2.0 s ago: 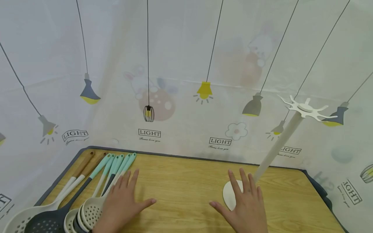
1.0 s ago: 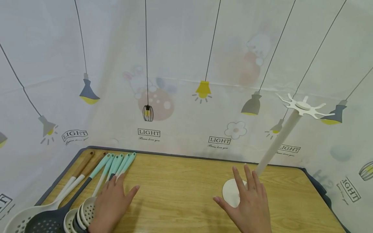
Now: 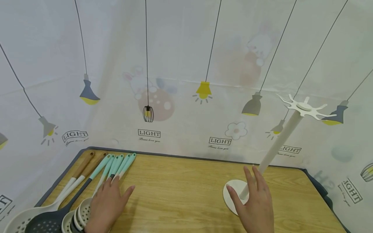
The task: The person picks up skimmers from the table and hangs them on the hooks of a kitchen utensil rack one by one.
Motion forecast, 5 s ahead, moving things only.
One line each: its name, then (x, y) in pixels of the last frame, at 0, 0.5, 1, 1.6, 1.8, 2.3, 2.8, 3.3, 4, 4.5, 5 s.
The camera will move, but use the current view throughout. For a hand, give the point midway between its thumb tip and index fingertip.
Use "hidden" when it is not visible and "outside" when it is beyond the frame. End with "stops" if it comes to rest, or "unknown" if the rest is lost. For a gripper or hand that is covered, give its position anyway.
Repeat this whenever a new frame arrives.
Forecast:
left hand: (131, 177) (129, 179) (128, 183) (128, 186) stops
right hand: (234, 174) (241, 172) (245, 171) (250, 170) (251, 170) (256, 169) (257, 168) (257, 167) (258, 164) (258, 163) (258, 160)

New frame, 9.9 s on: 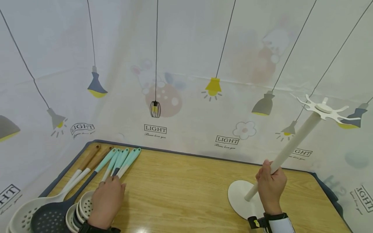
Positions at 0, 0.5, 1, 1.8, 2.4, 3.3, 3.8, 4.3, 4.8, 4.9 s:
white utensil rack with hooks: (285, 155) (284, 154) (281, 151) (269, 155) (255, 160) (248, 166) (244, 168) (240, 170) (237, 172) (236, 172)
right hand: (260, 163) (260, 162) (256, 161) (243, 167) (231, 174) (224, 181) (222, 183) (218, 186) (215, 187) (215, 187)

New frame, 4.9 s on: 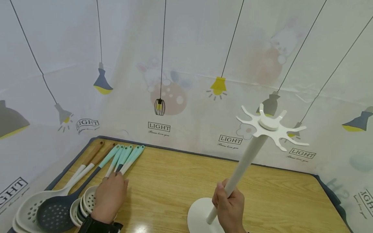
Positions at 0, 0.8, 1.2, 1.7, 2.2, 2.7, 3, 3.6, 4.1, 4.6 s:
white skimmer with teal handle: (124, 170) (124, 170) (124, 170) (124, 170) (124, 170) (124, 170) (124, 169) (129, 168) (142, 167) (152, 165)
left hand: (128, 180) (128, 179) (129, 178) (126, 177) (121, 175) (121, 176) (121, 176) (126, 173) (141, 171) (152, 168)

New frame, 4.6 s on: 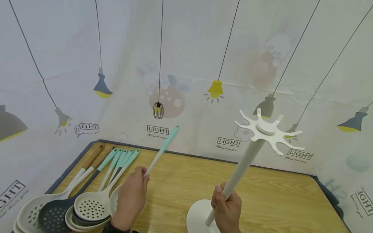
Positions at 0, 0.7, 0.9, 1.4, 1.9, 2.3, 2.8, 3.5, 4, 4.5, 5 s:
white skimmer with teal handle: (151, 167) (155, 162) (156, 162) (153, 159) (147, 157) (146, 156) (149, 155) (161, 156) (175, 159) (186, 165) (193, 166)
left hand: (151, 171) (159, 166) (161, 166) (159, 164) (156, 161) (156, 162) (157, 165) (167, 166) (177, 172) (182, 174) (186, 175)

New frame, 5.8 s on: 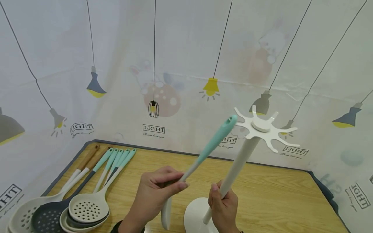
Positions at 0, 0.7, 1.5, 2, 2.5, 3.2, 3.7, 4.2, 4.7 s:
white skimmer with teal handle: (194, 166) (199, 168) (206, 168) (212, 169) (214, 170) (214, 170) (215, 170) stops
left hand: (186, 176) (191, 178) (199, 179) (206, 181) (209, 183) (208, 180) (209, 182) (182, 167) (147, 161)
right hand: (213, 186) (213, 186) (213, 186) (212, 186) (212, 186) (216, 179) (216, 177) (218, 178) (219, 178)

